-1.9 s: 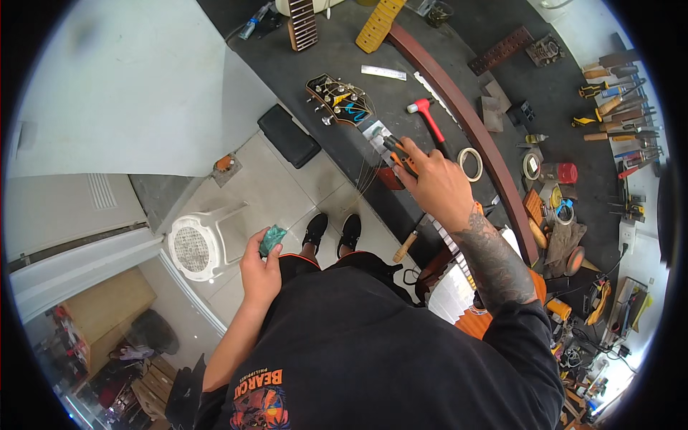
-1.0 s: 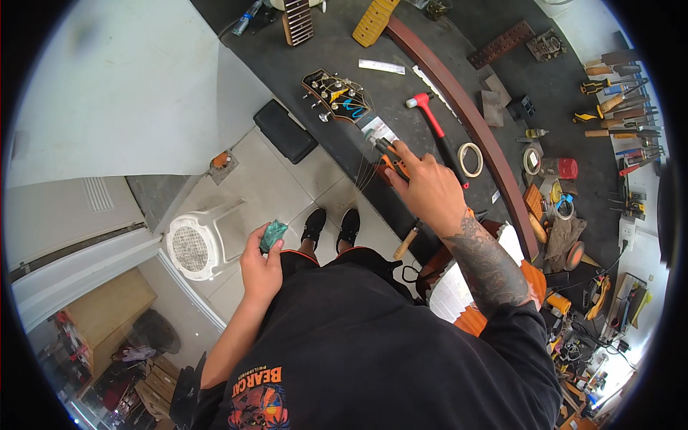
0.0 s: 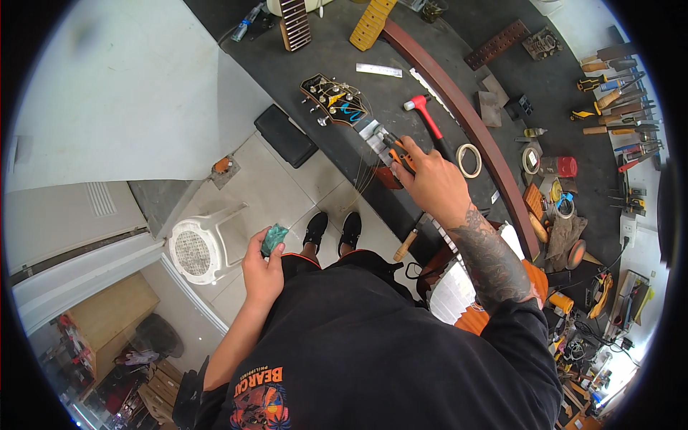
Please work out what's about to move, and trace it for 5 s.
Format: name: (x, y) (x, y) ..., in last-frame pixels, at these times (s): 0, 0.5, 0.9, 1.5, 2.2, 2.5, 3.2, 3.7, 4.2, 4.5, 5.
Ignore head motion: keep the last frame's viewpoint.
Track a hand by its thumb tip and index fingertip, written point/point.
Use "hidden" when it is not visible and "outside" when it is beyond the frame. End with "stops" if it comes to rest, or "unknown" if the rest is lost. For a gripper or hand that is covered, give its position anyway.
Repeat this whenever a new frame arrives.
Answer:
orange and black rotary tool: (402, 158) (408, 154) (375, 195) (324, 240) (399, 181) (406, 176) (402, 177) (408, 174) (414, 169) (407, 174) (408, 171)
right hand: (397, 168)/(407, 140) (402, 163)/(411, 135) (365, 209)/(373, 174) (315, 255)/(320, 221) (392, 195)/(404, 164) (404, 189)/(414, 159) (399, 191)/(408, 161) (405, 186)/(415, 158) stops

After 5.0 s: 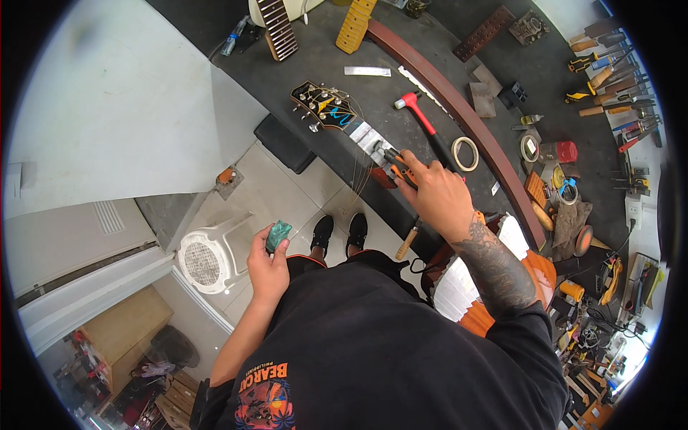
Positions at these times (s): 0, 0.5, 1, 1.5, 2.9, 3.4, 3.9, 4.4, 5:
orange and black rotary tool: (402, 170) (409, 166) (417, 161) (358, 228) (402, 190) (407, 188) (406, 188) (411, 185) (415, 181)
right hand: (401, 183)/(409, 155) (404, 179)/(410, 149) (412, 173)/(420, 145) (354, 244)/(360, 207) (397, 205)/(407, 175) (406, 202)/(413, 171) (405, 203)/(412, 173) (409, 199)/(417, 169) (414, 195)/(422, 163)

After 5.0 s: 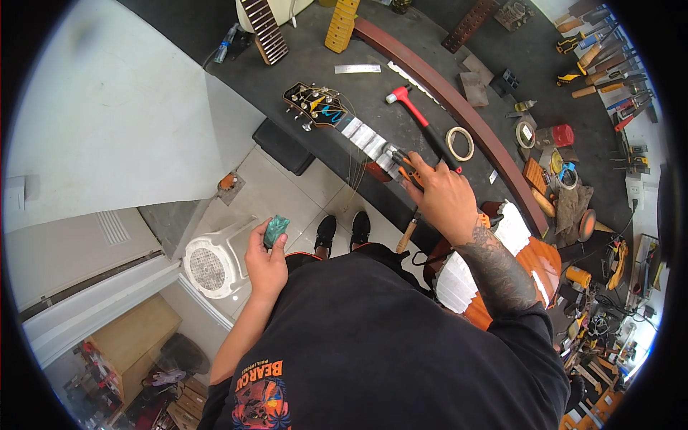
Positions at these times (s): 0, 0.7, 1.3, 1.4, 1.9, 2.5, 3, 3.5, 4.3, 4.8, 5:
orange and black rotary tool: (410, 172) (415, 166) (391, 204) (363, 223) (324, 242) (399, 214) (414, 191) (414, 191) (420, 181) (424, 176) (432, 174)
green polishing compound block: (275, 230) (276, 230) (283, 220) (288, 216) (279, 214) (278, 218) (299, 241) stops
left hand: (282, 233)/(271, 220) (283, 234)/(270, 219) (291, 225)/(279, 210) (293, 223)/(282, 207) (285, 220)/(278, 203) (284, 223)/(276, 206) (306, 246)/(296, 230) stops
right hand: (409, 186)/(415, 154) (412, 179)/(419, 150) (387, 221)/(395, 184) (357, 241)/(363, 204) (316, 254)/(327, 227) (387, 224)/(401, 197) (412, 202)/(418, 174) (410, 203)/(416, 174) (415, 191)/(423, 166) (419, 186)/(428, 160) (425, 186)/(434, 159)

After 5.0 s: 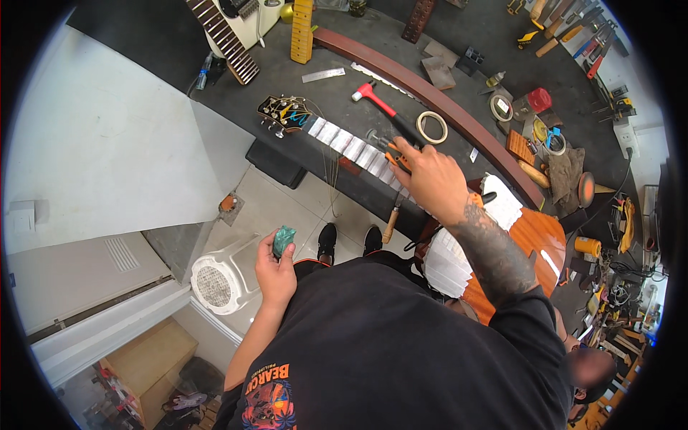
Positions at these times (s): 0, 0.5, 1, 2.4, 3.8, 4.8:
orange and black rotary tool: (400, 158) (337, 235) (337, 241) (393, 185) (405, 169) (354, 260)
green polishing compound block: (284, 240) (289, 231) hidden (288, 238) hidden (300, 255)
right hand: (396, 170)/(399, 143) (333, 249)/(335, 218) (334, 255)/(333, 221) (394, 199)/(396, 171) (403, 177)/(409, 155) (353, 275)/(349, 242)

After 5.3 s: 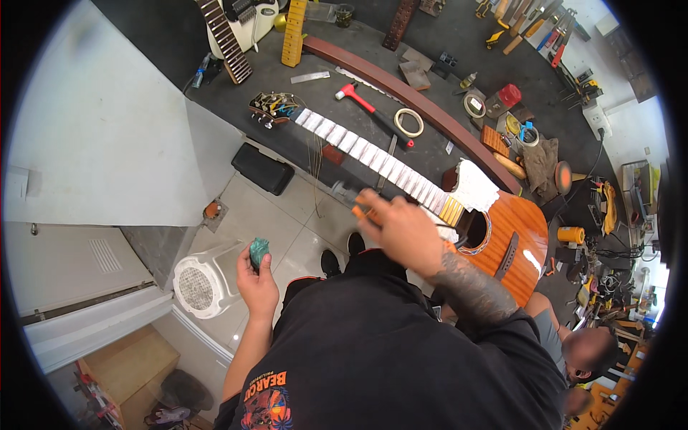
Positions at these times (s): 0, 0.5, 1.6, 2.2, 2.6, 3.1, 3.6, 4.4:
orange and black rotary tool: (368, 210) (383, 175) (393, 162) (400, 156) (356, 228) (343, 243) (346, 243) (397, 181)
green polishing compound block: (259, 253) (285, 255) (289, 260) (289, 257) (295, 248) stops
left hand: (267, 253)/(255, 241) (293, 256)/(279, 247) (297, 260)/(283, 250) (297, 258)/(283, 249) (302, 250)/(288, 239) stops
right hand: (363, 222)/(366, 193) (382, 187)/(383, 160) (390, 173)/(391, 148) (397, 167)/(399, 142) (358, 238)/(355, 209) (344, 257)/(339, 228) (348, 256)/(340, 226) (396, 193)/(396, 167)

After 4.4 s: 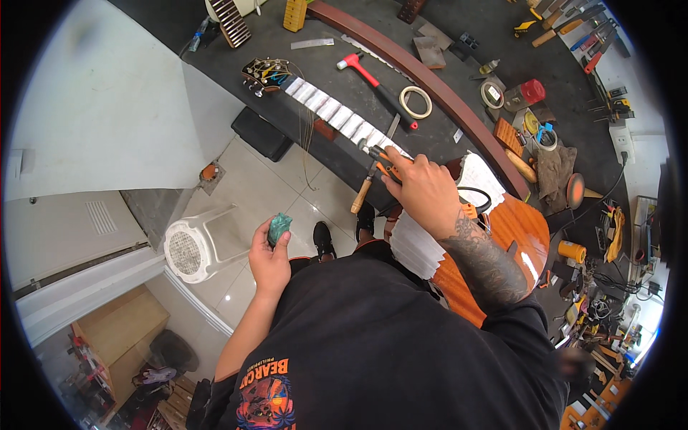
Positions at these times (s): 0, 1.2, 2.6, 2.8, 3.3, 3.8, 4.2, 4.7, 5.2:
orange and black rotary tool: (391, 167) (396, 156) (324, 226) (320, 229) (328, 229) (401, 174) (396, 177) (399, 171) (403, 167)
right hand: (389, 180)/(393, 151) (394, 169)/(400, 141) (322, 238)/(325, 206) (318, 241)/(322, 211) (327, 243)/(328, 212) (401, 186)/(407, 157) (395, 190)/(401, 162) (398, 184)/(404, 155) (401, 180)/(407, 152)

